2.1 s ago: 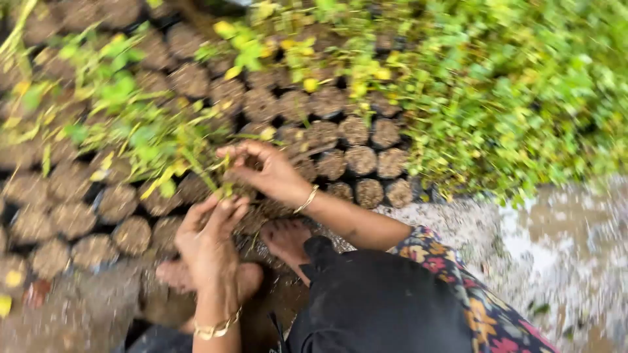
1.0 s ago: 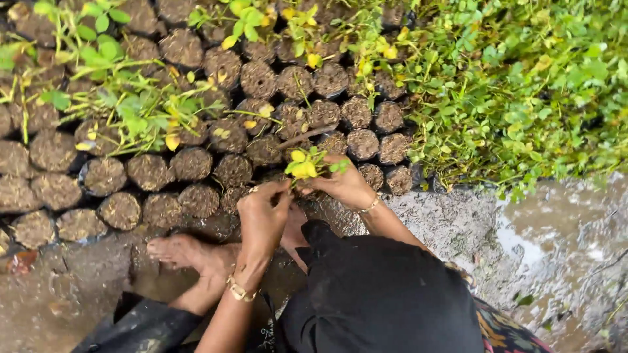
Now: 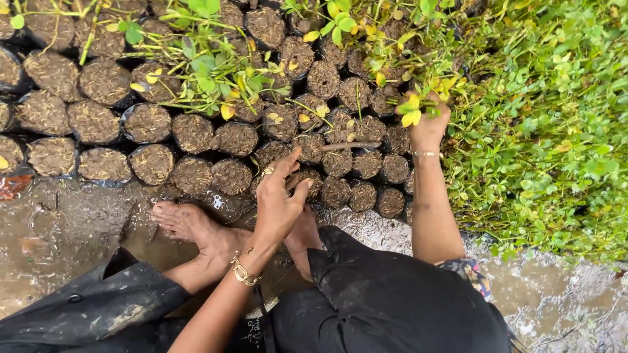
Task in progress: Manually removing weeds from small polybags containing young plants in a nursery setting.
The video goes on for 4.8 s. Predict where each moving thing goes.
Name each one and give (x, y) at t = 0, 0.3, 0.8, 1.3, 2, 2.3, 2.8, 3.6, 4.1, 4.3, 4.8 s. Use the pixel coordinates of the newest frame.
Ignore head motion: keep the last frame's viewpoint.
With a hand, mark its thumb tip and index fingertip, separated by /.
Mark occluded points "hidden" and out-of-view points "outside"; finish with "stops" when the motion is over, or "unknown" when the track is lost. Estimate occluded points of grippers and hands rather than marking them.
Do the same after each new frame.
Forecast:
bunch of cuttings with yellow leaves: (415, 108) (394, 124) (392, 108) (390, 116) (386, 128) stops
bunch of thin green cuttings with small leaves: hidden hidden hidden hidden (218, 124) (256, 136) (272, 166) (179, 128) (215, 125) (215, 124) (204, 116)
left hand: (306, 185)/(297, 148) (307, 186)/(296, 147) (279, 165)/(279, 147) (142, 82)/(145, 59) (206, 142)/(213, 142) (243, 156)/(249, 152) (243, 171)/(256, 167) (185, 160)/(184, 153) (224, 158)/(222, 152) (224, 157)/(221, 150) (215, 148)/(210, 143)
right hand: (402, 96)/(404, 96) (402, 115)/(396, 107) (394, 103)/(393, 89) (364, 87)/(353, 74) (288, 117)/(285, 107) (272, 118)/(273, 129) (277, 157)/(271, 136) (276, 127)/(278, 129) (278, 150)/(280, 147) (278, 153)/(281, 152) (277, 154)/(285, 155)

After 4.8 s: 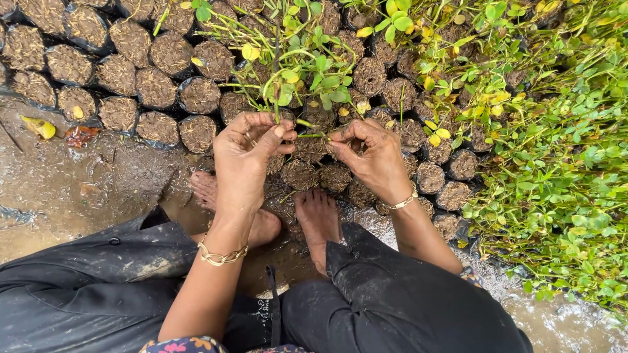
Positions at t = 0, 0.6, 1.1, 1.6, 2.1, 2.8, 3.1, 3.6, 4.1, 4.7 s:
bunch of thin green cuttings with small leaves: (279, 96) (286, 106) (272, 102) (319, 132) (352, 141) (390, 101) (403, 72) (376, 77) hidden hidden
left hand: (282, 126)/(278, 121) (279, 137)/(279, 129) (269, 128)/(266, 124) (299, 151)/(300, 145) (330, 163)/(332, 154) (342, 163)/(333, 126) (321, 160)/(307, 125) (324, 162)/(313, 129) (248, 112)/(255, 90) (191, 110)/(196, 107)
right hand: (334, 141)/(340, 143) (352, 110)/(358, 106) (344, 147)/(343, 147) (343, 141)/(349, 144) (333, 169)/(334, 146) (384, 96)/(386, 112) (390, 82)/(397, 81) (380, 83)/(379, 82) (382, 79)/(388, 71) (283, 86)/(278, 85)

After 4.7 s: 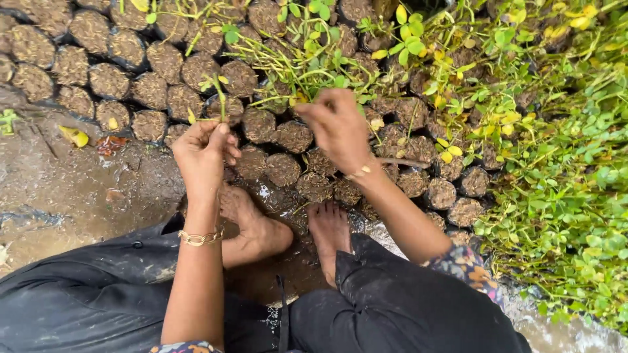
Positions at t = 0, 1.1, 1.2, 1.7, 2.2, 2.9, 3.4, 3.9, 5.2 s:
bunch of green stems with one yellow leaf: (218, 98) (261, 138) (240, 131) (264, 119) (293, 136) (336, 147) (392, 153) (465, 118) hidden
left hand: (222, 128)/(225, 125) (247, 166)/(250, 162) (232, 161)/(233, 153) (254, 148)/(254, 142) (280, 163)/(280, 153) (306, 172)/(308, 161) (359, 174)/(365, 164) (417, 135)/(419, 123) (299, 122)/(304, 117)
right hand: (305, 109)/(300, 108) (284, 111)/(295, 115) (292, 71)/(298, 55) (303, 147)/(301, 155) (285, 156)/(297, 146) (329, 163)/(321, 152) (376, 166)/(377, 161) (449, 125)/(461, 125) (421, 165)/(423, 157)

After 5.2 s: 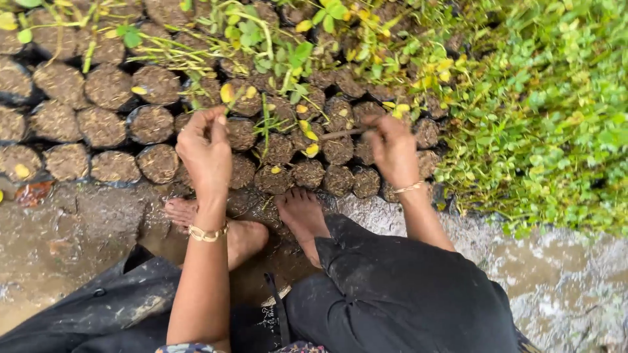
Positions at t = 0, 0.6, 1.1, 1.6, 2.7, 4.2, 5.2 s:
short brown wooden stick: (345, 132) (478, 151) hidden hidden hidden hidden hidden
left hand: (221, 119)/(225, 111) (364, 151)/(370, 136) (454, 195)/(465, 165) (460, 186)/(460, 157) (437, 177)/(434, 133) (402, 165)/(396, 122) (382, 168)/(373, 134)
right hand: (366, 134)/(366, 125) (492, 153)/(499, 160) (477, 158)/(479, 165) (454, 156)/(456, 156) (442, 127)/(450, 135) (415, 118)/(411, 119) (380, 118)/(389, 126)

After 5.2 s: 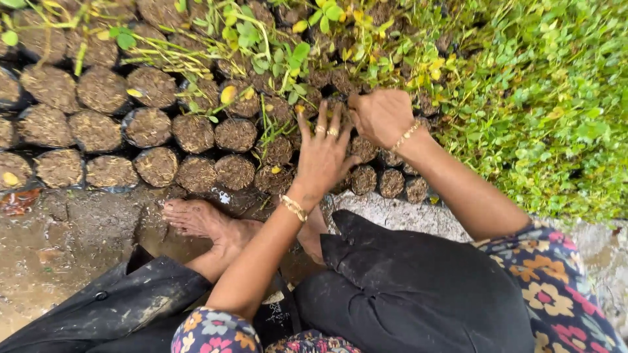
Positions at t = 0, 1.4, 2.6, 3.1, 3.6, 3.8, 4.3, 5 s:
bunch of cuttings with round green leaves: hidden hidden hidden (261, 99) (250, 113) (243, 119) (118, 118) (174, 100)
left hand: (360, 156)/(350, 122) (331, 137)/(310, 108) (226, 151)/(228, 148) (151, 133)/(155, 102) (250, 153)/(250, 141) (240, 149)/(247, 138) (147, 153)/(144, 144) (195, 128)/(196, 124)
right hand: (355, 106)/(365, 113) (305, 101)/(308, 101) (243, 104)/(251, 106) (269, 110)/(266, 109) (251, 122)/(250, 119) (242, 123)/(243, 120) (202, 88)/(204, 90) (226, 98)/(220, 96)

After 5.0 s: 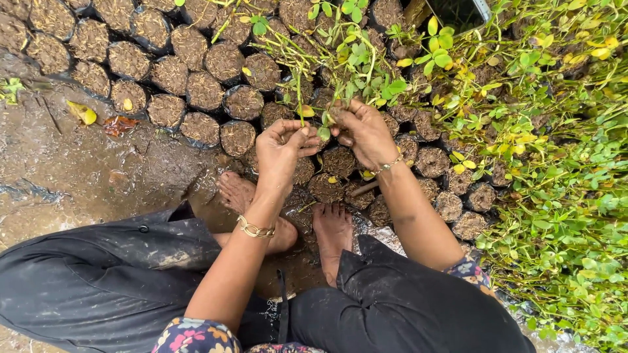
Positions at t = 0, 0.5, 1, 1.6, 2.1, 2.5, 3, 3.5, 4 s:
bunch of cuttings with round green leaves: (299, 101) (318, 115) (294, 121) (299, 120) (329, 132) (332, 120) (365, 138) (390, 170) (533, 215)
left hand: (305, 129)/(306, 126) (315, 142)/(314, 136) (292, 143)/(292, 140) (299, 137)/(296, 132) (320, 150)/(317, 147) (317, 147)/(314, 139) (343, 162)/(342, 154) (369, 188)/(381, 185) (440, 231)/(446, 195)
right hand: (336, 113)/(332, 109) (317, 136)/(312, 131) (373, 98)/(364, 105) (358, 128)/(352, 122) (355, 124)/(354, 110) (385, 126)/(384, 121) (359, 157)/(355, 151) (376, 190)/(385, 189) (523, 207)/(519, 212)

